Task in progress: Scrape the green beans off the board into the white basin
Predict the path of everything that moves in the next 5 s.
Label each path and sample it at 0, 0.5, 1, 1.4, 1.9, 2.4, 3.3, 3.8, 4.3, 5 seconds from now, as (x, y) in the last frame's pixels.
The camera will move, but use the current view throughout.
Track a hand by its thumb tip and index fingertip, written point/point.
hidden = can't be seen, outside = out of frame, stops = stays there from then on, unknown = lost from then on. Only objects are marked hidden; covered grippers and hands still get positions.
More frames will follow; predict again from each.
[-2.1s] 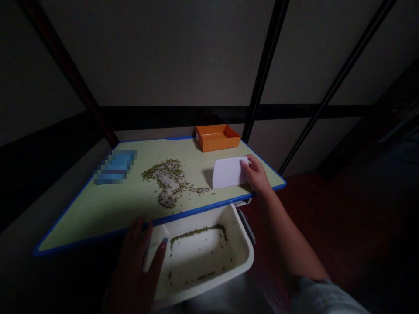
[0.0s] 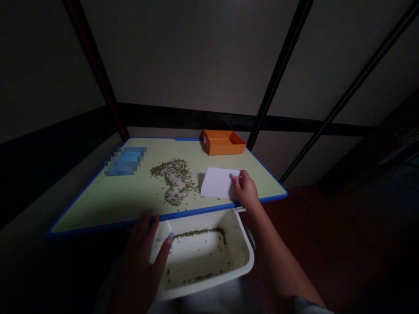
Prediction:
white plastic scraper: (219, 183) (212, 183) (208, 181) (209, 183) (211, 186) (210, 189) (211, 190) (211, 191) (211, 191) (209, 188)
right hand: (232, 175)/(237, 180) (225, 174)/(230, 179) (220, 173)/(223, 175) (220, 174)/(223, 176) (222, 176)/(225, 177) (221, 178)/(225, 179) (222, 179)/(228, 183) stops

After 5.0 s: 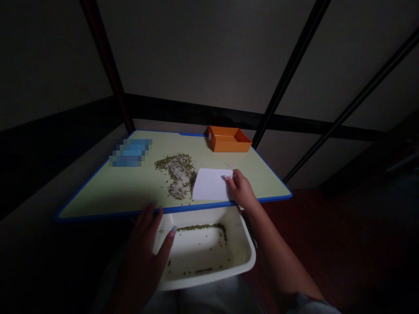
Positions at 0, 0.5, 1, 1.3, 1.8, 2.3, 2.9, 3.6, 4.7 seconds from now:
white plastic scraper: (213, 184) (213, 187) (213, 187) (211, 187) (210, 187) (210, 187) (201, 188) (210, 178) (225, 175)
right hand: (225, 177)/(231, 181) (224, 178)/(229, 181) (225, 178)/(228, 181) (223, 179)/(228, 182) (221, 179)/(227, 182) (220, 182)/(226, 182) (211, 181)/(219, 182) (223, 172)/(227, 174) (235, 172)/(241, 177)

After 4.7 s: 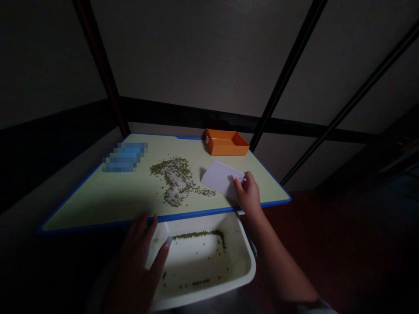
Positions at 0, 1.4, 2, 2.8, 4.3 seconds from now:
white plastic scraper: (223, 180) (239, 191) (238, 189) (235, 189) (233, 179)
right hand: (234, 177)/(239, 182) (253, 185)/(255, 191) (254, 184)/(255, 189) (250, 184)/(251, 189) (246, 176)/(251, 184)

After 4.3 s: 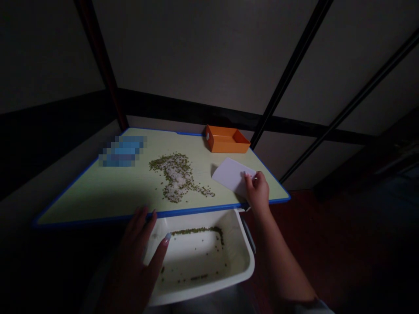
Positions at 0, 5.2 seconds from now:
right hand: (246, 174)/(251, 182) (244, 170)/(249, 173)

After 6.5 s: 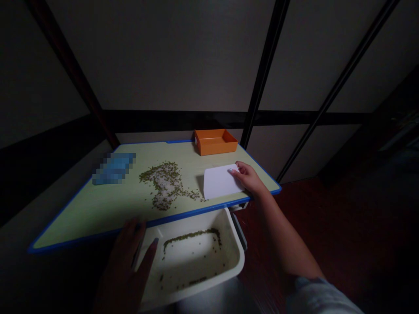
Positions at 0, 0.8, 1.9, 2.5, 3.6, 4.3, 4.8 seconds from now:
white plastic scraper: (222, 181) (220, 182) (218, 188) (215, 182) (220, 179) (227, 172) (215, 173)
right hand: (228, 170)/(236, 173) (227, 173)/(234, 175) (224, 179)/(231, 180) (224, 173)/(231, 176) (228, 169)/(235, 174) (235, 163)/(240, 169) (222, 167)/(231, 171)

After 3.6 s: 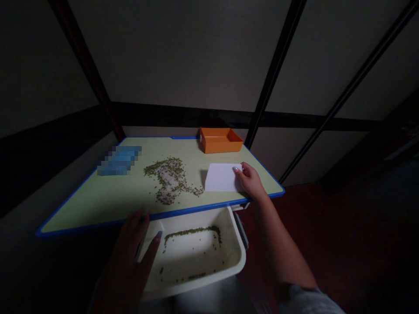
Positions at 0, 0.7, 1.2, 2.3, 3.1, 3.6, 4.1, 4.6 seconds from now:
white plastic scraper: (225, 177) (231, 171) (220, 171) (229, 174) (229, 174) (227, 175) (223, 174) (236, 167)
right hand: (233, 168)/(239, 174) (240, 163)/(245, 169) (227, 166)/(235, 170) (239, 165)/(241, 170) (239, 165)/(241, 170) (237, 165)/(239, 170) (232, 168)/(238, 173) (244, 162)/(250, 171)

